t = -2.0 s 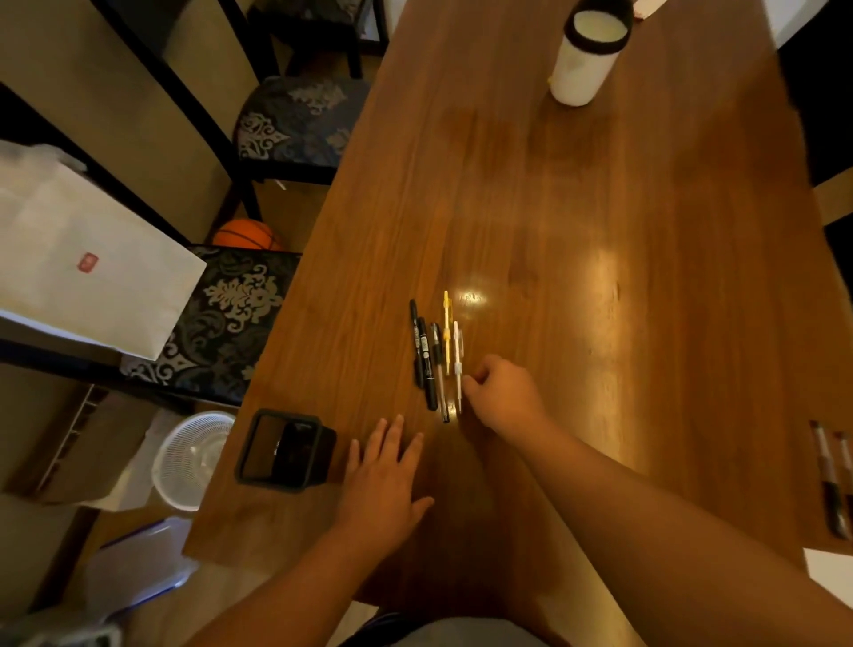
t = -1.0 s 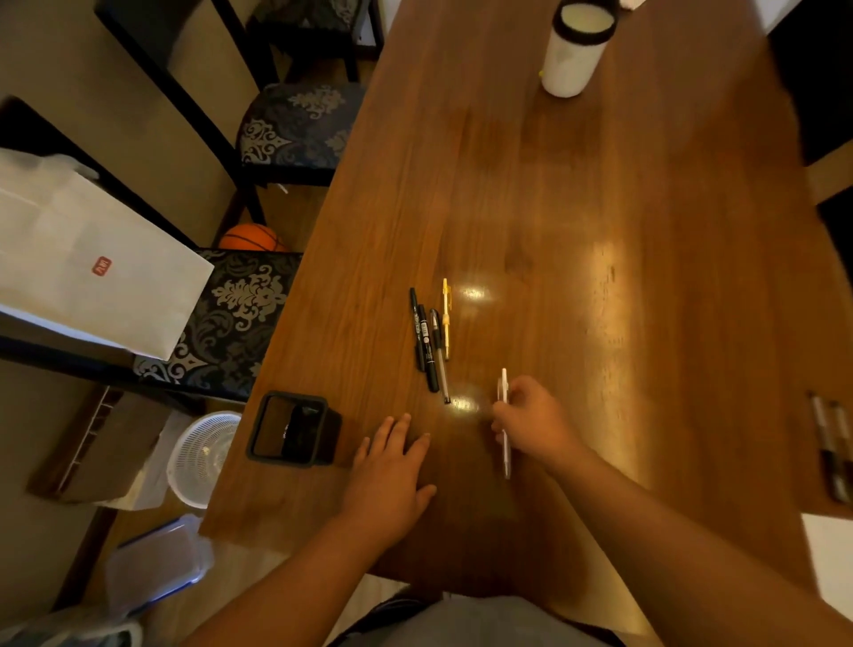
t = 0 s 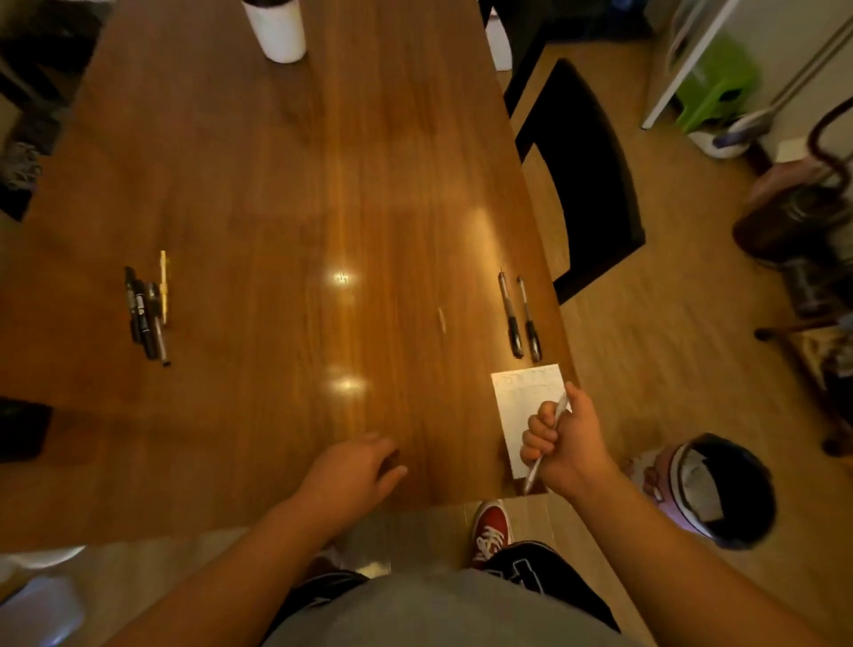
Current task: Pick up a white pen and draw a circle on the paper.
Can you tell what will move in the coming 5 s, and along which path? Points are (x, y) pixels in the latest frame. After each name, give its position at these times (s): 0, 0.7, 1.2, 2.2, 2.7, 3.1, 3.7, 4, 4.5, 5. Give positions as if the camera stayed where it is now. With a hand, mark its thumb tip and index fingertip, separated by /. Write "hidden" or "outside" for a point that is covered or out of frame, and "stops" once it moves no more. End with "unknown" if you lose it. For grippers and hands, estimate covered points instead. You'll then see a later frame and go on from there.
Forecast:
white pen: (548, 440) (602, 411) (559, 399) (558, 397) (557, 399) (570, 397) (573, 402) (579, 399) (592, 405) (591, 399)
left hand: (409, 463)/(398, 453) (533, 477)/(532, 445) (532, 481)/(546, 443) (536, 480)/(550, 441) (545, 478)/(553, 442) (546, 476)/(556, 441) (555, 478)/(563, 440) stops
right hand: (561, 384)/(547, 423) (585, 368)/(567, 387) (539, 399)/(547, 399) (540, 396)/(548, 397) (538, 400)/(545, 400) (552, 395)/(557, 397) (553, 401)/(557, 401) (560, 396)/(565, 396) (572, 402)/(579, 404) (574, 395)/(579, 397)

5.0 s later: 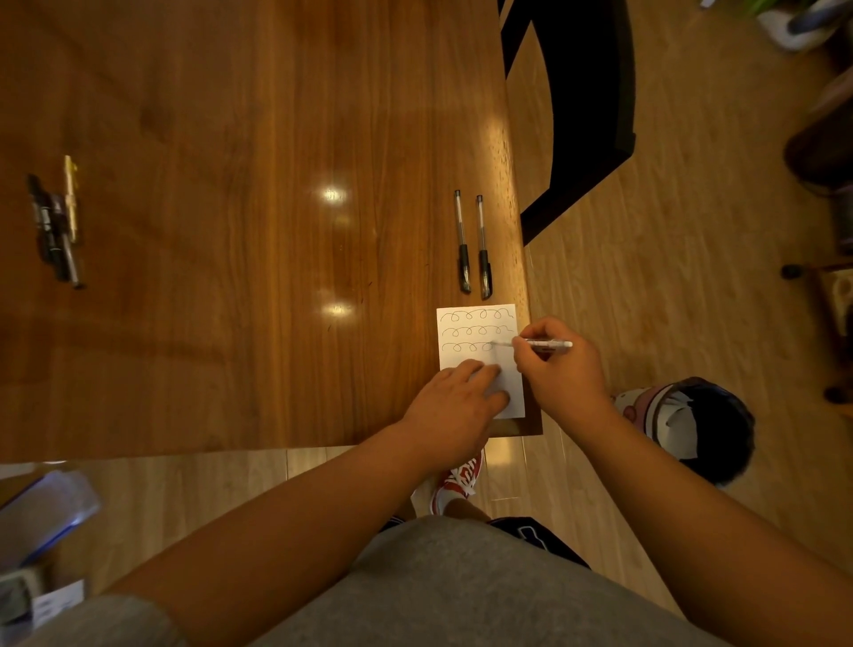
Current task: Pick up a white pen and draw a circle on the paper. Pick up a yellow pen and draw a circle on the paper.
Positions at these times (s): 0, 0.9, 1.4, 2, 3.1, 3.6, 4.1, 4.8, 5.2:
white pen: (532, 344) (541, 348) (556, 352) (591, 362) (434, 218) (439, 249) (435, 231) stops
left hand: (492, 424)/(507, 389) (499, 427)/(517, 387) (499, 426)/(518, 386) (503, 422)/(513, 382) (393, 294)/(396, 262) (393, 294)/(395, 265) (395, 308)/(394, 284) (239, 467)/(241, 463) (81, 428)/(90, 419)
right hand: (515, 338)/(518, 341) (523, 342)/(528, 346) (540, 343)/(542, 351) (596, 313)/(581, 336) (420, 201)/(421, 205) (426, 208)/(440, 225) (424, 257)/(429, 269) (360, 403)/(368, 417) (192, 396)/(203, 410)

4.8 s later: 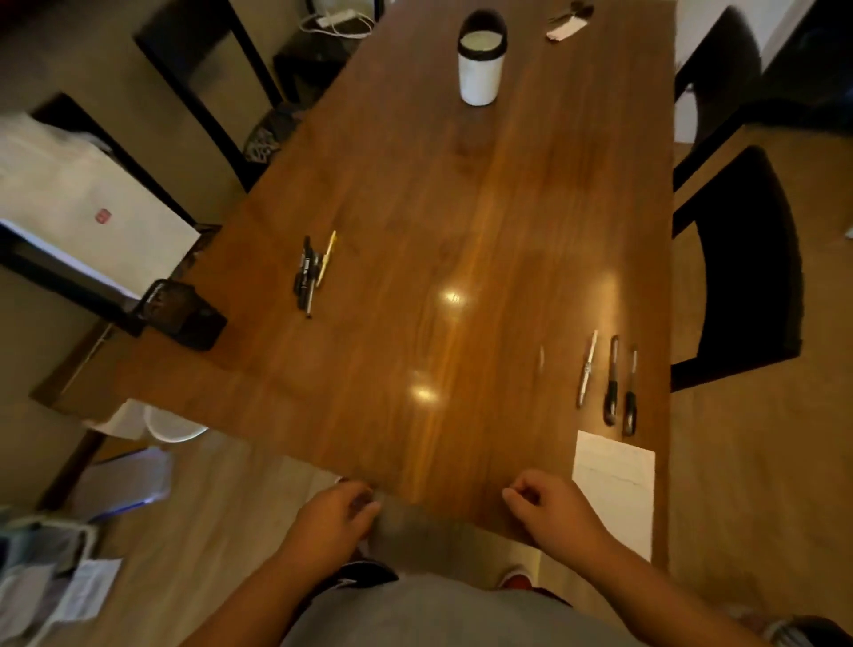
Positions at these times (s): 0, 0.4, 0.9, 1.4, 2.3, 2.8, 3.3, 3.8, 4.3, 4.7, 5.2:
yellow pen: (327, 257) (327, 257) (327, 257) (328, 259) (340, 332) (400, 470) (584, 560) (688, 554) (679, 505) (627, 496) (618, 494)
left hand: (380, 503)/(379, 501) (277, 421)/(281, 417) (280, 356)/(285, 319) (289, 357)/(290, 314) (272, 367)/(282, 350) (281, 422)/(278, 423) (439, 501)/(429, 496) (569, 550)/(568, 534) (583, 557)/(605, 524) (575, 559)/(598, 533) (583, 559)/(610, 529)
right hand: (502, 487)/(505, 504) (367, 428)/(369, 442) (322, 313)/(319, 319) (325, 241)/(334, 253) (337, 305)/(329, 309) (436, 412)/(400, 433) (627, 499)/(590, 526) (711, 497)/(698, 522) (711, 473)/(665, 492) (611, 492)/(621, 490) (606, 488)/(612, 486)

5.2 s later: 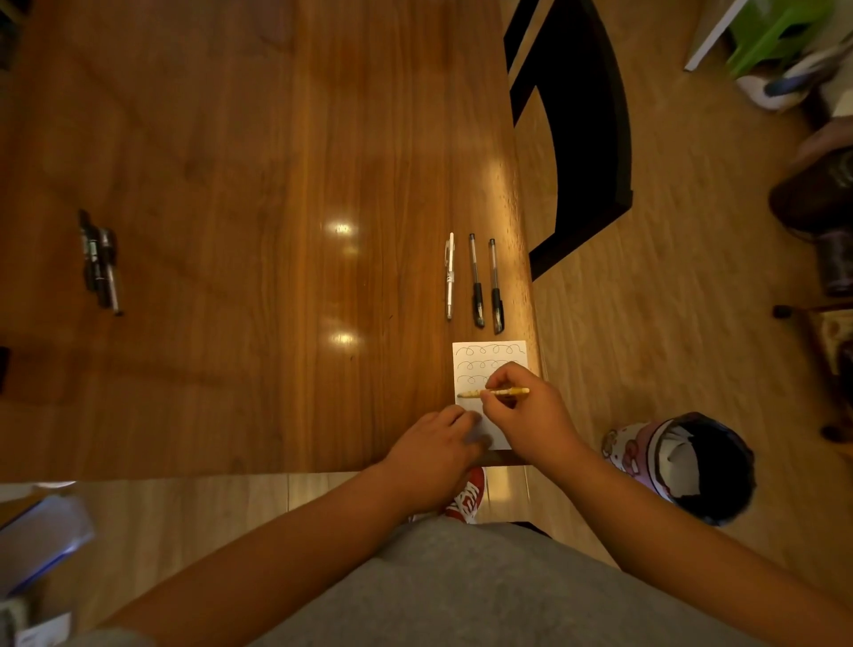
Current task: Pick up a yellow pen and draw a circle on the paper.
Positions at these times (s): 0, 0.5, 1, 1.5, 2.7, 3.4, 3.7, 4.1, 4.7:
yellow pen: (494, 394) (510, 391) (508, 397) (521, 393) (537, 398) (535, 404) (546, 397) (560, 402) (559, 398)
left hand: (476, 463)/(496, 427) (477, 463)/(494, 430) (483, 461)/(493, 434) (481, 466)/(502, 430) (491, 464)/(511, 427) (502, 463)/(517, 426) (498, 466)/(522, 426) (509, 463)/(523, 427) (512, 466)/(533, 426)
right hand: (482, 393)/(486, 390) (498, 390)/(502, 388) (494, 396)/(499, 396) (505, 392)/(510, 390) (522, 394)/(527, 392) (520, 399)/(524, 399) (531, 393)/(535, 393) (543, 396)/(547, 399) (542, 393)/(545, 394)

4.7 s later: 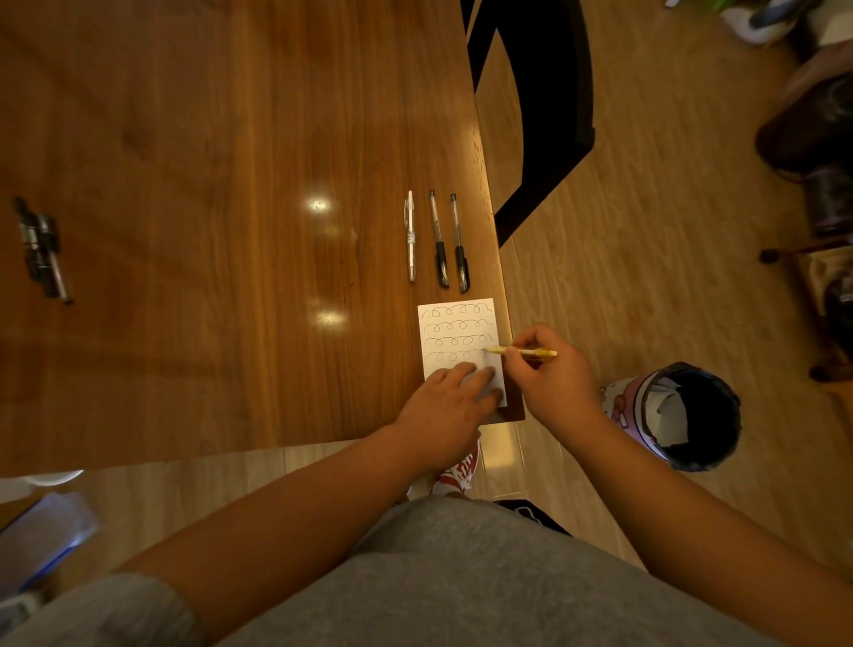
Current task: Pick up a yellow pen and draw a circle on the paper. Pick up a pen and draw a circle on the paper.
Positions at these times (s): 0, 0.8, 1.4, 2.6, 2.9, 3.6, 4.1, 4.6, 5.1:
yellow pen: (521, 351) (556, 351) (507, 297) (388, 246) (383, 237) stops
left hand: (484, 424)/(503, 383) (485, 424)/(501, 384) (417, 355)/(414, 316) (357, 302)/(353, 268) (354, 302)/(351, 275) (250, 441)/(251, 440) (73, 414)/(86, 411) (54, 380)/(39, 331) (47, 385)/(35, 334)
right hand: (507, 348)/(510, 349) (557, 339)/(547, 353) (506, 239)/(498, 271) (365, 201)/(378, 207) (360, 206)/(374, 210) (352, 394)/(354, 403) (170, 387)/(172, 396) (54, 286)/(50, 292) (45, 279)/(46, 281)

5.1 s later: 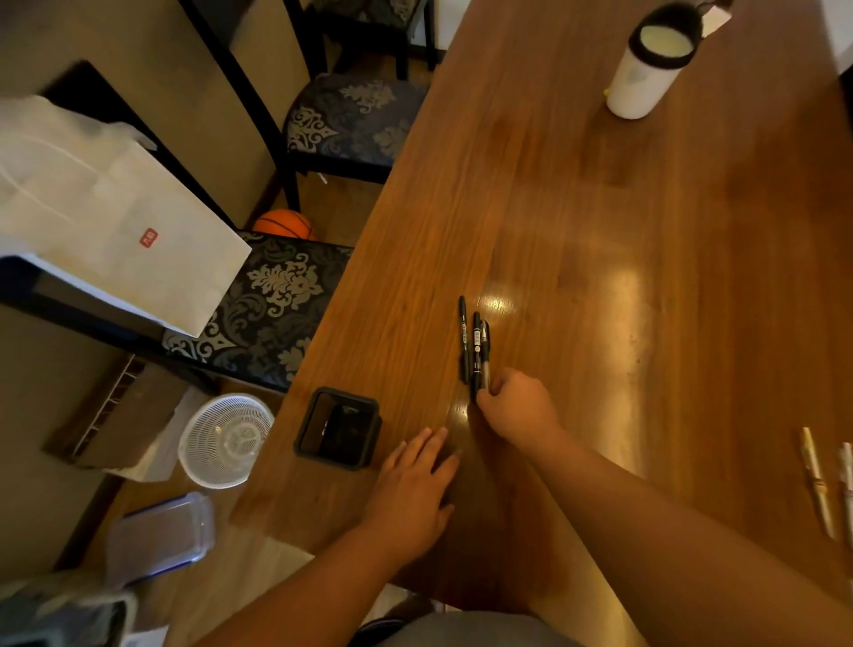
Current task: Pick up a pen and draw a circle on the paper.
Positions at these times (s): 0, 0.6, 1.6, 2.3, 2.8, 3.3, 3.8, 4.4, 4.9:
clear pen with black grip: (486, 370) (524, 412) outside outside outside outside outside outside outside
black pen cap: (485, 336) (507, 379) outside outside outside hidden hidden hidden hidden
left hand: (452, 496)/(460, 442) (465, 498)/(464, 457) outside outside outside outside outside outside outside
right hand: (483, 391)/(491, 397) (532, 440)/(539, 447) outside outside outside outside outside outside outside

